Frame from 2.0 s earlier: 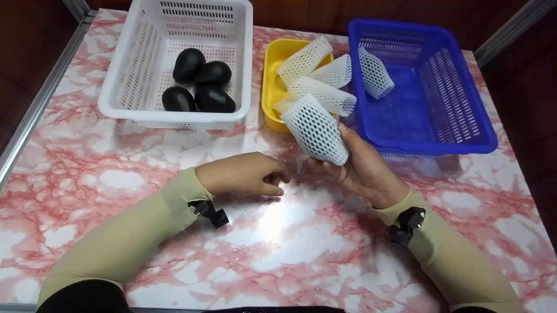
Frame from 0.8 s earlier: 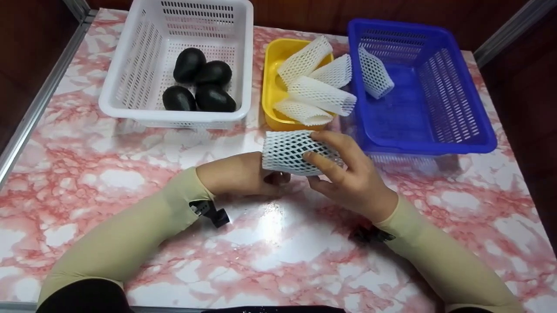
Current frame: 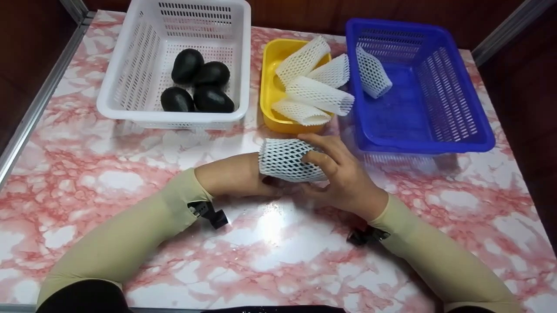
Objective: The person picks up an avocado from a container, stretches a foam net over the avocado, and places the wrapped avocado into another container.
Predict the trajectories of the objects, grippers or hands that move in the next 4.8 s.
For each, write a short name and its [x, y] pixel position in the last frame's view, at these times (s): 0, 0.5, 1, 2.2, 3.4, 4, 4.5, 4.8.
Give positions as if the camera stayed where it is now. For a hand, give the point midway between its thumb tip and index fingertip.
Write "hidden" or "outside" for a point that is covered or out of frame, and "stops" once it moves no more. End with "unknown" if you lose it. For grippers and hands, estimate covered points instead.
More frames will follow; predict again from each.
avocado wrapped in white foam net: [296, 161] [301, 160] [366, 89] [399, 57] [386, 64] [389, 63] [393, 67] [393, 67]
right hand: [307, 168] [319, 163] [378, 92] [403, 53] [396, 60] [399, 56] [400, 45] [397, 44]

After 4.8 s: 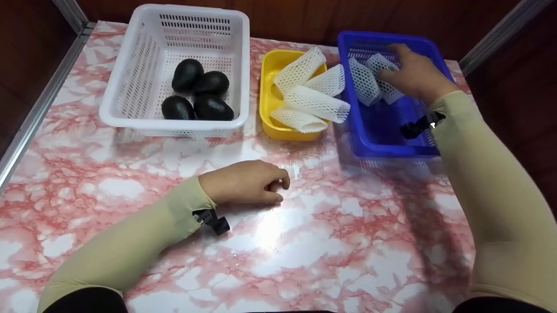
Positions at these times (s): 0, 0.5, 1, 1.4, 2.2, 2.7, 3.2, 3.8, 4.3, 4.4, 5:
left hand: [288, 192] [288, 192] [288, 192] [289, 192] [288, 193] [288, 193] [288, 193] [290, 191] [286, 133] [279, 113] [222, 46]
right hand: [389, 55] [367, 68] [335, 114] [310, 150] [298, 183] [298, 187] [300, 188] stops

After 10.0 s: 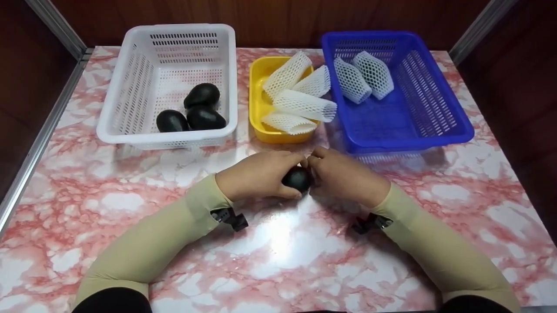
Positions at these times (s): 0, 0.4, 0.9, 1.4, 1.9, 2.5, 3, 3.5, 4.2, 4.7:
white foam net sleeve: [288, 75] [288, 75] [288, 75] [288, 75] [288, 75] [295, 74] [284, 61] [272, 77] [243, 157] [236, 175]
left hand: [309, 178] [311, 175] [307, 158] [304, 74] [295, 67] [290, 76] [279, 60] [265, 84] [235, 160] [230, 183]

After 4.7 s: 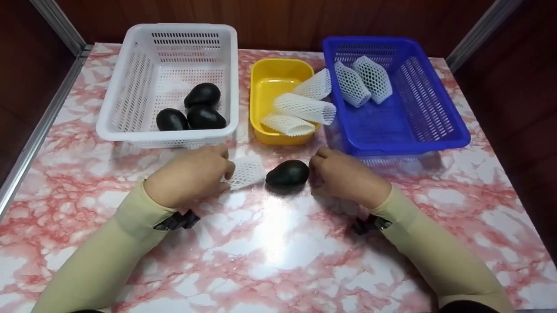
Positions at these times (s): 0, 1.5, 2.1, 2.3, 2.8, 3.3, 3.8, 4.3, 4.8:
dark green avocado: [288, 175] [288, 175] [288, 175] [288, 175] [288, 175] [289, 175] [291, 169] [278, 172] [275, 174]
white foam net sleeve: [238, 175] [240, 186] [251, 182] [253, 181] [252, 183] [253, 182] [254, 182] [253, 187] [248, 180]
left hand: [230, 183] [247, 174] [259, 180] [261, 179] [261, 180] [261, 180] [261, 180] [261, 181] [269, 170]
right hand: [319, 182] [319, 181] [319, 181] [319, 181] [314, 160] [291, 171] [294, 169] [282, 170] [280, 171]

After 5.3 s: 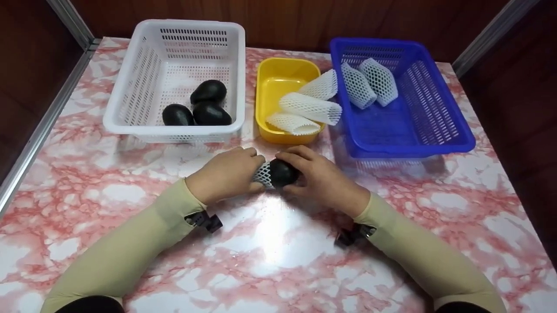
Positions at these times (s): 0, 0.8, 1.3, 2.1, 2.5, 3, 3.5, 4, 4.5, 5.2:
dark green avocado: [279, 173] [279, 174] [287, 162] [282, 174] [284, 175] [286, 176] [282, 174] [283, 167] [282, 169] [285, 166]
white foam net sleeve: [261, 176] [261, 185] [272, 166] [278, 175] [281, 175] [288, 176] [285, 174] [279, 168] [276, 170] [280, 166]
left hand: [264, 176] [287, 172] [281, 168] [290, 176] [281, 179] [296, 177] [291, 171] [246, 183] stops
right hand: [284, 170] [284, 172] [295, 161] [296, 172] [306, 170] [305, 171] [313, 170] [313, 154] [278, 174] [288, 162]

